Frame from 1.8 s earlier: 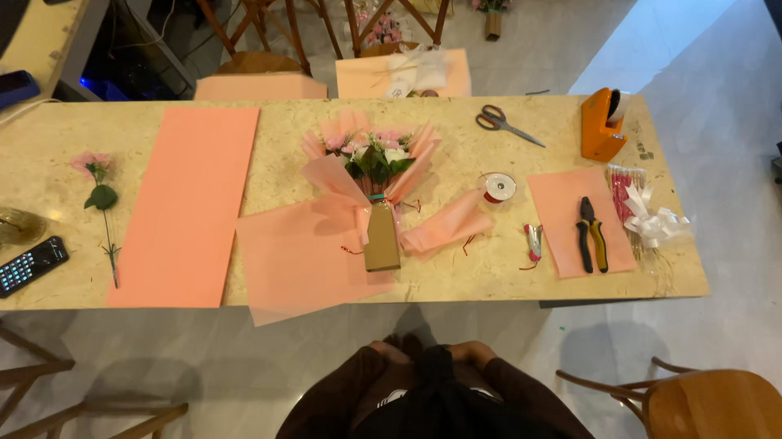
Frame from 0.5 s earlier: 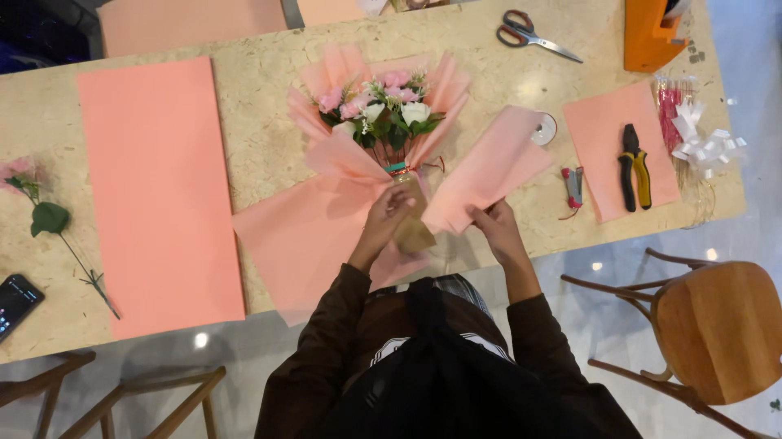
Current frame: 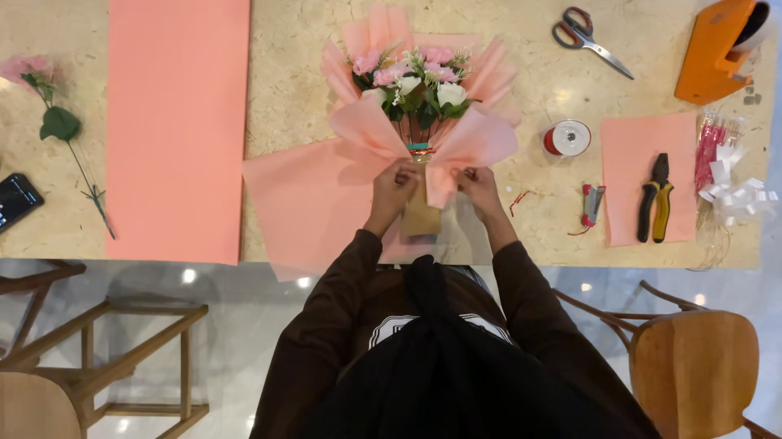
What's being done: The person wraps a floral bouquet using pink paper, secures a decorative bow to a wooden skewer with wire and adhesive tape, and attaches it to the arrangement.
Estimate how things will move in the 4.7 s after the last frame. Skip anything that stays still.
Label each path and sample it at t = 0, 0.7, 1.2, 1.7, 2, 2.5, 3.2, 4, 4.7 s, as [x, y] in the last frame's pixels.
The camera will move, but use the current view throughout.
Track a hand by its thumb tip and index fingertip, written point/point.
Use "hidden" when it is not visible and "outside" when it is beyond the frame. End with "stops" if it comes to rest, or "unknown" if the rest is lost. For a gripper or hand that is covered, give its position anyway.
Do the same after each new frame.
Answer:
folded pink wrapping paper: [464, 146] [453, 130] [450, 127] [446, 126] [443, 127] [442, 124] [438, 122] [457, 145] [455, 131]
left hand: [426, 174]/[425, 164] [422, 165]/[417, 161] [427, 165]/[416, 165] [425, 163]/[419, 166] [422, 162]/[418, 165] [414, 163]/[411, 164] [432, 177]/[441, 164] [433, 179]/[437, 165] [433, 176]/[425, 172]
right hand: [449, 168]/[451, 159] [442, 163]/[444, 164] [440, 163]/[442, 162] [438, 162]/[441, 162] [435, 158]/[439, 163] [433, 154]/[437, 157] [429, 157]/[437, 164] [436, 154]/[439, 151] [422, 158]/[437, 157]

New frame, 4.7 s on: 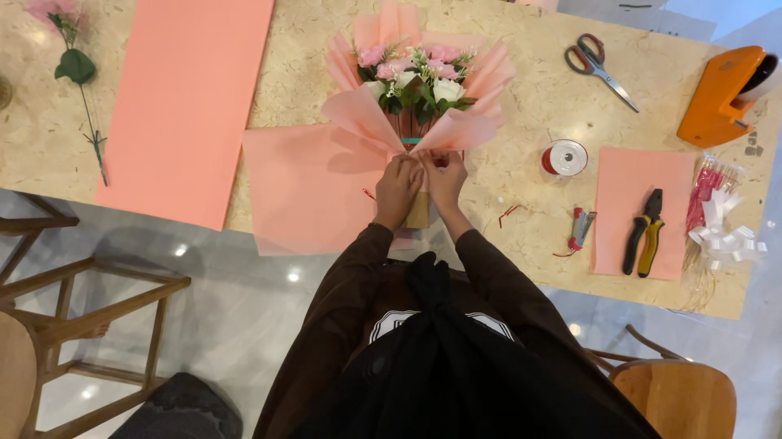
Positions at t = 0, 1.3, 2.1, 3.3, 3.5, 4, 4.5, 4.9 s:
pink and white flower bouquet in pink wrapping: [413, 107] [415, 90] [416, 98] [414, 111] [414, 109] stops
left hand: [425, 171]/[418, 166] [454, 148]/[449, 119] [412, 160]/[413, 157] [423, 171]/[428, 165] [423, 175]/[429, 160] [440, 173]/[434, 151] [439, 177]/[439, 160] [441, 160]/[435, 161]
right hand: [417, 153]/[433, 155] [423, 152]/[435, 158] [414, 155]/[432, 159] [414, 153]/[431, 162] [421, 155]/[431, 160] [440, 156]/[435, 152] stops

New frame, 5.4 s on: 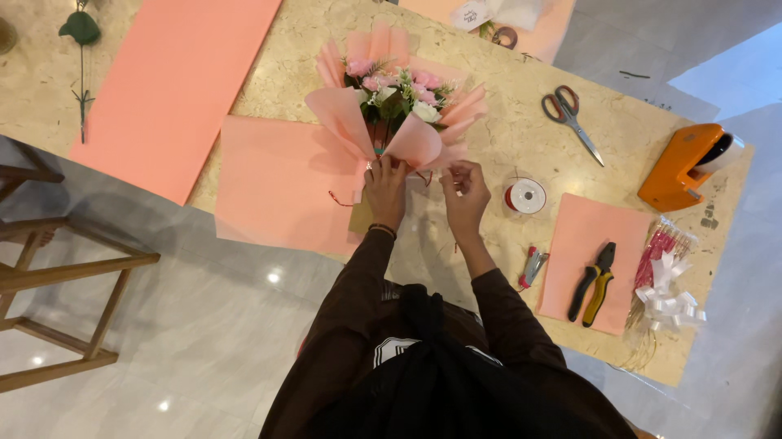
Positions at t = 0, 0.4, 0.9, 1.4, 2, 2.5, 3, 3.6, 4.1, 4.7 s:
folded pink wrapping paper: [415, 144] [417, 135] [419, 134] [416, 134] [416, 145] [415, 140] [415, 136] [419, 130] [414, 139] [398, 145]
right hand: [447, 178]/[456, 170] [422, 113]/[431, 113] [445, 112]/[452, 112] [403, 167]/[404, 166] [405, 164]/[402, 164] [415, 181]/[419, 186] [425, 142]/[441, 132] [412, 101]/[425, 102] [686, 185]/[700, 177] [711, 180]/[698, 181]

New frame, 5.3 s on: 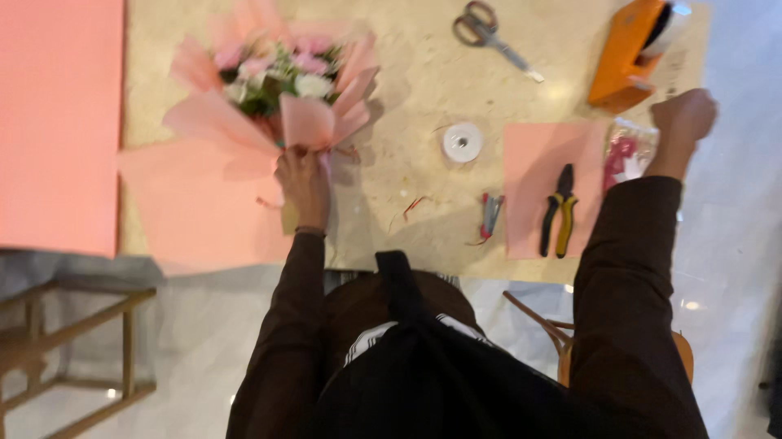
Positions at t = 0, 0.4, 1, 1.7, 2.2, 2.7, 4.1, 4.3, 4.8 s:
pink and white flower bouquet in pink wrapping: [279, 104] [274, 105] [278, 101] [279, 102] [292, 106] [289, 107] [309, 45] [315, 2] outside
folded pink wrapping paper: [307, 124] [311, 117] [318, 120] [327, 132] [346, 142] [346, 153] [366, 127] [393, 82] [338, 21]
left hand: [325, 158]/[320, 160] [319, 153]/[317, 159] [321, 157]/[318, 156] [309, 158]/[304, 157] [308, 156]/[264, 164] [310, 162]/[289, 160] [348, 146]/[358, 135] [338, 94]/[334, 97] [316, 97]/[311, 105]
right hand: [655, 112]/[688, 108] [376, 168]/[368, 163] [324, 154]/[317, 148] [315, 152]/[325, 132] [317, 162]/[332, 145] [306, 154]/[316, 159] [379, 166]/[407, 163] [334, 200]/[363, 178] outside

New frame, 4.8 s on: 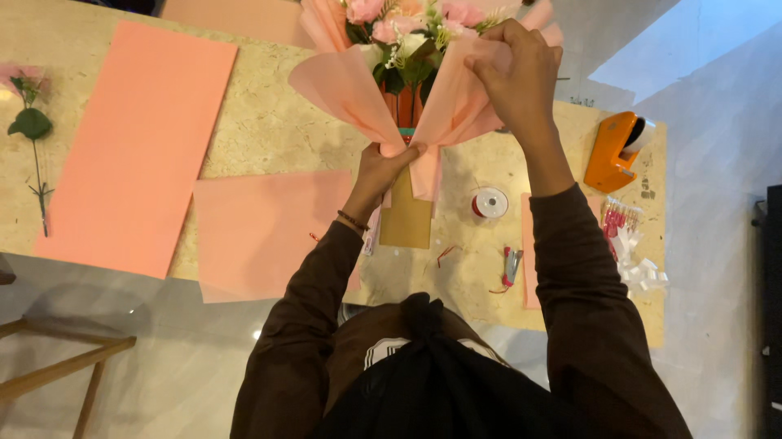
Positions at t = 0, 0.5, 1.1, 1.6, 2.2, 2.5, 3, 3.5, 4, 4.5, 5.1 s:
pink and white flower bouquet in pink wrapping: [409, 79] [411, 63] [484, 66] [493, 75] [505, 73] [499, 76] [480, 63] [503, 63] [491, 60] [497, 60] [468, 31]
folded pink wrapping paper: [455, 104] [470, 89] [546, 107] [551, 126] [566, 125] [559, 125] [537, 111] [563, 93] [552, 76] [559, 76] [542, 50]
left hand: [424, 151]/[410, 158] [420, 125]/[400, 126] [489, 132]/[458, 120] [492, 135]/[466, 129] [514, 124]/[489, 115] [513, 127]/[487, 121] [487, 118]/[461, 110] [500, 122]/[484, 117] [497, 122]/[472, 117] [502, 110]/[467, 103] [501, 78]/[472, 77]
right hand: [473, 65]/[486, 54] [538, 61]/[553, 48] [492, 138]/[507, 136] [503, 131]/[507, 130] [520, 129]/[522, 129] [515, 135]/[517, 133] [641, 151]/[647, 145] [614, 68]/[625, 80] [607, 44]/[617, 54] [648, 178]/[678, 179] [650, 164]/[645, 170]

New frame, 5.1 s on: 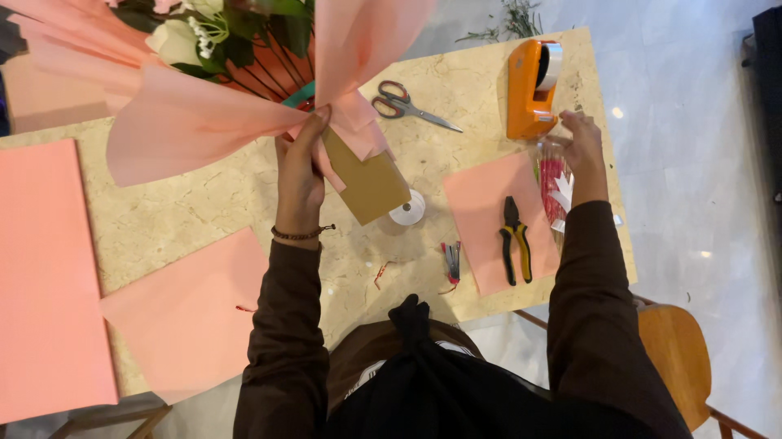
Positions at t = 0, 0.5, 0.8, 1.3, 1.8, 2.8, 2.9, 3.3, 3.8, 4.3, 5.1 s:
pink and white flower bouquet in pink wrapping: [263, 67] [244, 87] [232, 86] [201, 110] [130, 218] [54, 285] [81, 272] [86, 249] [77, 236] [106, 217] [114, 204]
folded pink wrapping paper: [364, 49] [334, 66] [318, 66] [293, 70] [253, 132] [219, 177] [260, 173] [256, 176] [213, 172] [240, 157] [223, 160]
piece of clear tape: hidden hidden [547, 126] [445, 148] [261, 188] hidden hidden hidden hidden hidden hidden
left hand: [326, 108]/[306, 108] [309, 128]/[292, 136] [299, 127]/[285, 129] [289, 140]/[271, 122] [244, 186]/[272, 192] [141, 262]/[139, 228] [138, 263]/[139, 228] [145, 259]/[156, 228] [205, 246]/[200, 222] [226, 246]/[203, 213] [209, 245]/[197, 220]
right hand: [564, 105]/[563, 110] [536, 93]/[541, 96] [555, 111]/[557, 110] [559, 144]/[572, 145] [283, 194]/[283, 189] [207, 225]/[222, 237] [226, 208]/[240, 217] [210, 193]/[235, 201] [172, 259]/[190, 255] [173, 266]/[190, 258] [167, 274]/[177, 258]

